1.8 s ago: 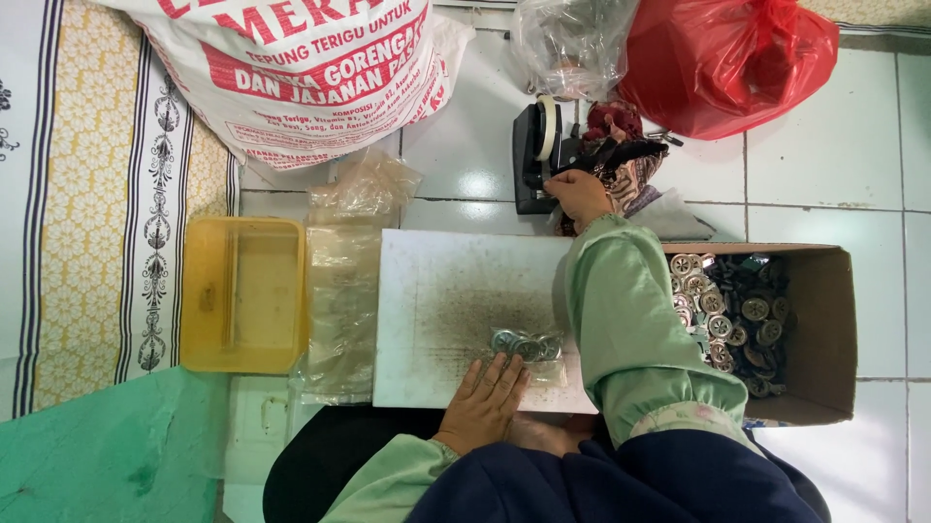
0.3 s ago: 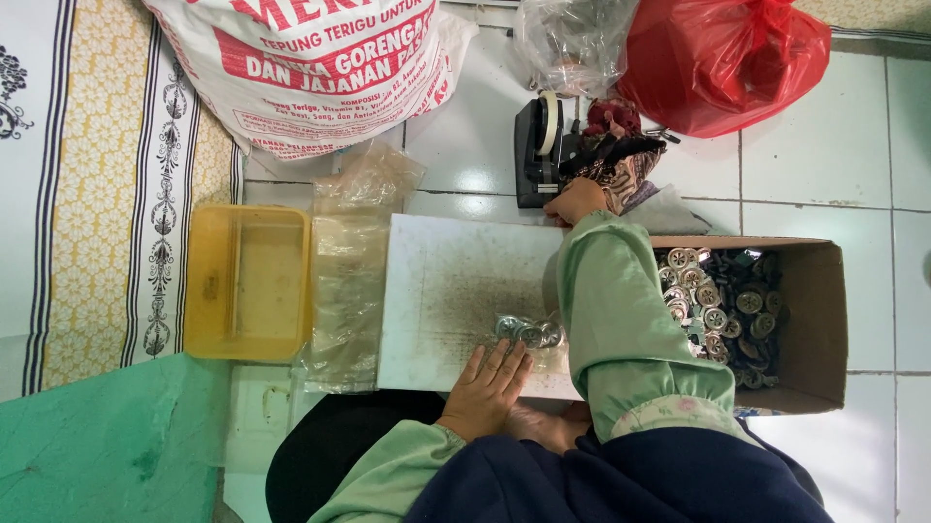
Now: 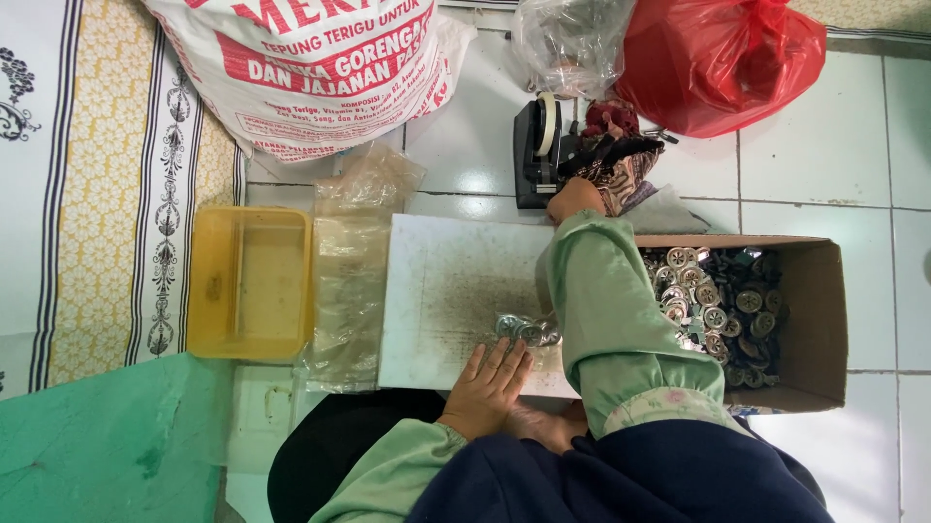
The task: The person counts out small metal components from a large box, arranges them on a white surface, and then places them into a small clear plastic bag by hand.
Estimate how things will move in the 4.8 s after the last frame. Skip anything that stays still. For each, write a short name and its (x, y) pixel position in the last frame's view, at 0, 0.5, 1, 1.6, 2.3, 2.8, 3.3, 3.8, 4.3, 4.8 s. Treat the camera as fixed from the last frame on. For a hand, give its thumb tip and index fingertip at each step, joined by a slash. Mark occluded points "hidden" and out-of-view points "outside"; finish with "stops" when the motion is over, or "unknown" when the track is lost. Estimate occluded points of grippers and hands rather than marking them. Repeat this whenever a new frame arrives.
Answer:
strip of clear tape: (551, 208) (574, 230) (543, 350) (537, 346) hidden hidden hidden hidden hidden hidden
left hand: (518, 380)/(532, 356) (508, 393)/(535, 354) (514, 393)/(534, 352) (517, 383)/(529, 345) (514, 389)/(532, 341) (515, 390)/(533, 342) (515, 392)/(534, 339) (512, 385)/(534, 333) (519, 398)/(538, 351) (516, 397)/(535, 355)
right hand: (562, 218)/(563, 213) (573, 236)/(583, 237) (548, 359)/(556, 355) (544, 352)/(554, 351) (541, 351)/(551, 353) (536, 350)/(552, 351) (536, 355)/(560, 350) (535, 358)/(563, 350) (551, 371)/(551, 343) (527, 386)/(538, 328)

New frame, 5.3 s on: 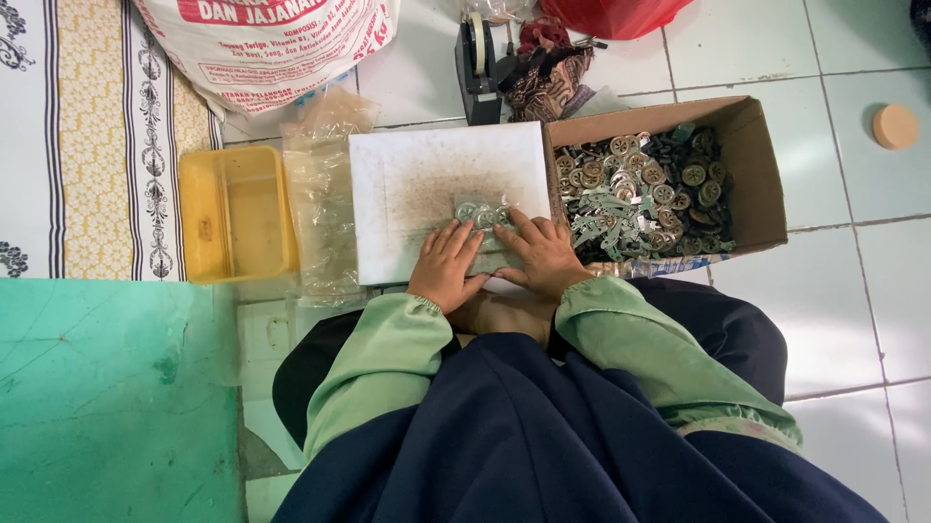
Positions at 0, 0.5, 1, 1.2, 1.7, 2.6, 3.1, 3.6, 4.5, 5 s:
small clear packet of metal parts: (482, 216) (486, 220) (489, 287) (461, 322) (413, 318) (238, 189) (255, 188) stops
left hand: (486, 276)/(482, 234) (485, 256)/(486, 239) (482, 290)/(483, 289) (449, 329)/(450, 318) (393, 326)/(387, 317) (213, 194)/(203, 191) (207, 183)/(218, 197) (268, 247)/(265, 227) (268, 288)/(278, 283) (338, 267)/(335, 259)
right hand: (497, 274)/(496, 224) (504, 243)/(508, 238) (499, 286)/(490, 282) (475, 323)/(475, 321) (427, 309)/(426, 296) (254, 174)/(252, 166) (266, 168)/(272, 168) (330, 227)/(325, 219) (366, 293)/(363, 284) (332, 185)/(328, 171)

